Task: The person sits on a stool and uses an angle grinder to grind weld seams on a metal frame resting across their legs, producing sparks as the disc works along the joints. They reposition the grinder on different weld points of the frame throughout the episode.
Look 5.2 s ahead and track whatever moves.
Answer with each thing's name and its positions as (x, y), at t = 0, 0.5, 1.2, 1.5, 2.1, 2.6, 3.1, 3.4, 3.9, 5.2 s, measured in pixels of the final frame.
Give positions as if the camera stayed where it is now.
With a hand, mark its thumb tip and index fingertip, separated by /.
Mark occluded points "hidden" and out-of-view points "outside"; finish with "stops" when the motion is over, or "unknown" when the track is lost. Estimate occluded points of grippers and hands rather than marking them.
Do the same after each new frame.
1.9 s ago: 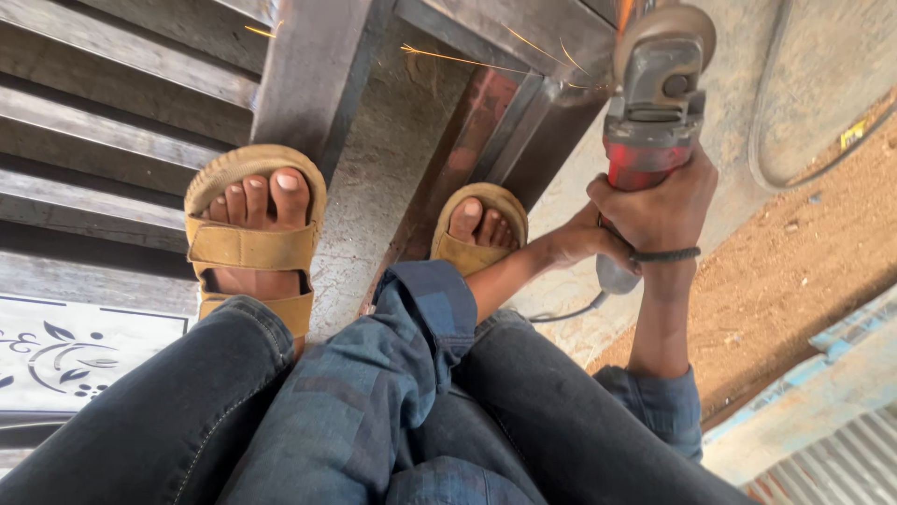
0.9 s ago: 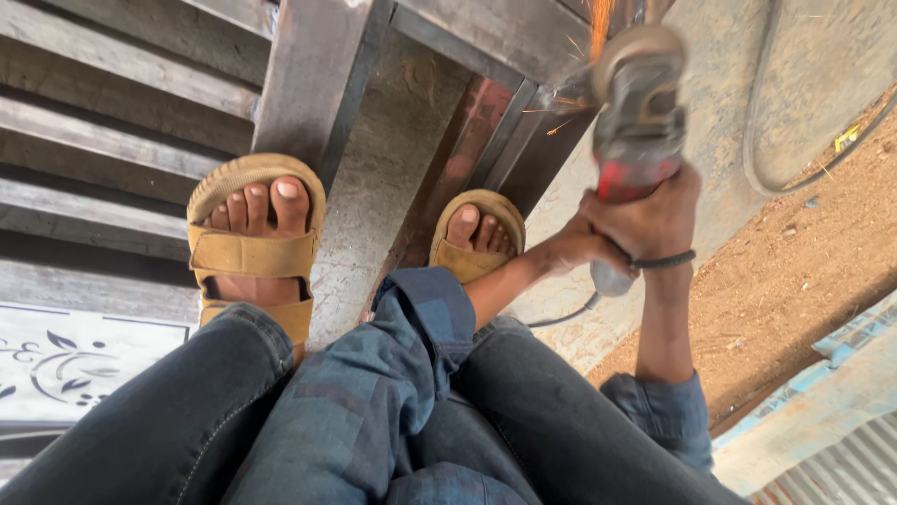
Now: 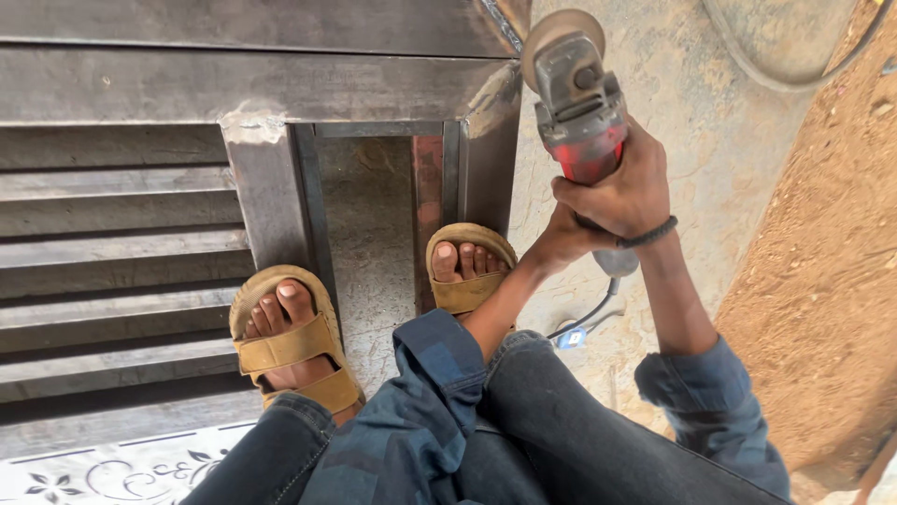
red and grey angle grinder: (584, 137) (546, 155) (553, 153) (554, 156) (552, 165) (568, 134) (555, 158) (558, 161) (573, 145) (601, 139)
left hand: (623, 247)/(626, 190) (613, 249)/(606, 188) (620, 244)/(612, 188) (623, 244)/(617, 188) (626, 247)/(622, 191) (628, 246)/(623, 190) (631, 247)/(628, 191) (634, 250)/(634, 195) (650, 264)/(661, 217) (680, 262)/(692, 233)
right hand: (561, 182)/(583, 130) (542, 201)/(563, 145) (544, 197)/(564, 143) (543, 199)/(561, 144) (541, 204)/(551, 151) (537, 188)/(555, 136) (539, 201)/(551, 145) (542, 204)/(555, 146) (558, 198)/(593, 143) (573, 199)/(596, 143)

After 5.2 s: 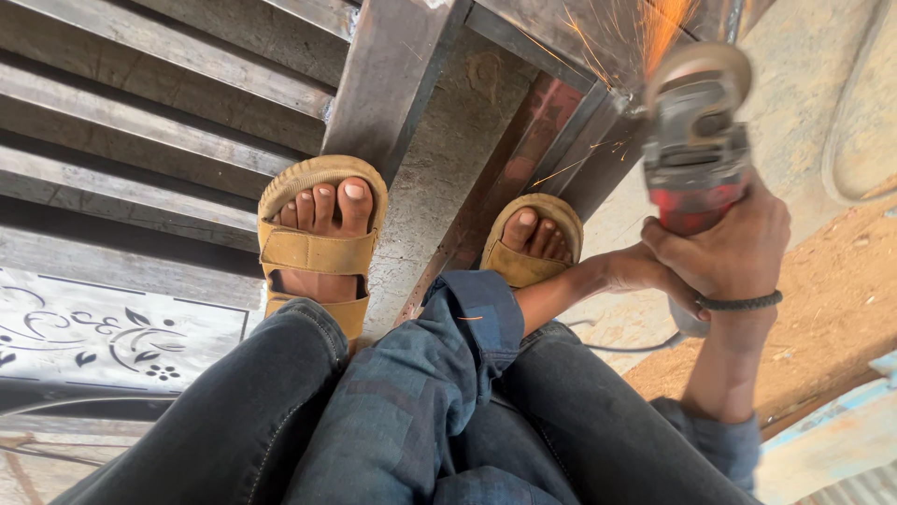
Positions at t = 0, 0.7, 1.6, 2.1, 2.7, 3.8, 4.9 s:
red and grey angle grinder: (697, 175) (699, 174) (688, 179) (690, 178) (725, 163) (698, 181) (712, 171)

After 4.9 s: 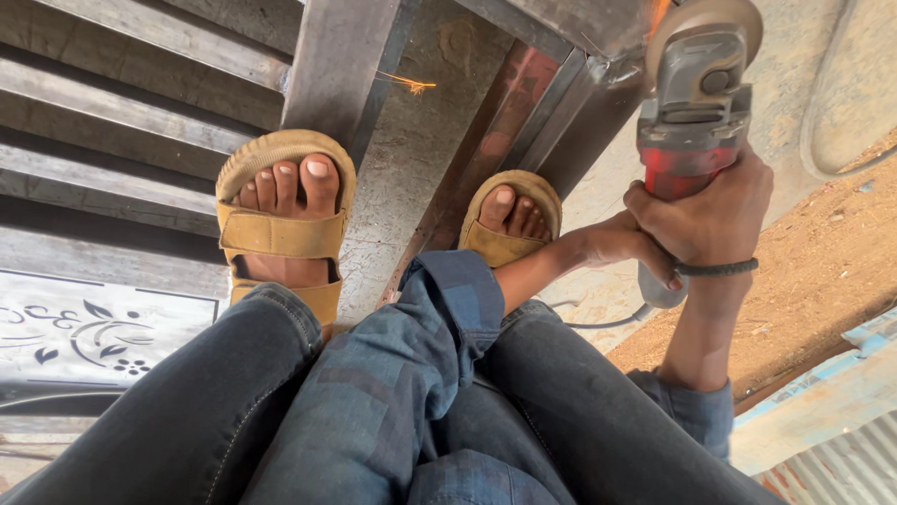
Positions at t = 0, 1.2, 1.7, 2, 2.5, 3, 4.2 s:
red and grey angle grinder: (691, 143) (695, 138) (671, 144) (683, 135) (694, 125) (673, 136) (654, 147)
left hand: (666, 285)/(684, 261) (668, 269)/(686, 234) (656, 266)/(682, 217) (654, 266)/(678, 224) (657, 257)/(676, 209) (652, 263)/(673, 211) (642, 266)/(662, 207)
right hand: (637, 185)/(676, 148) (634, 179)/(667, 147) (625, 180)/(663, 144) (630, 174)/(678, 143) (633, 167)/(664, 135) (625, 175)/(663, 143) (615, 183)/(658, 141)

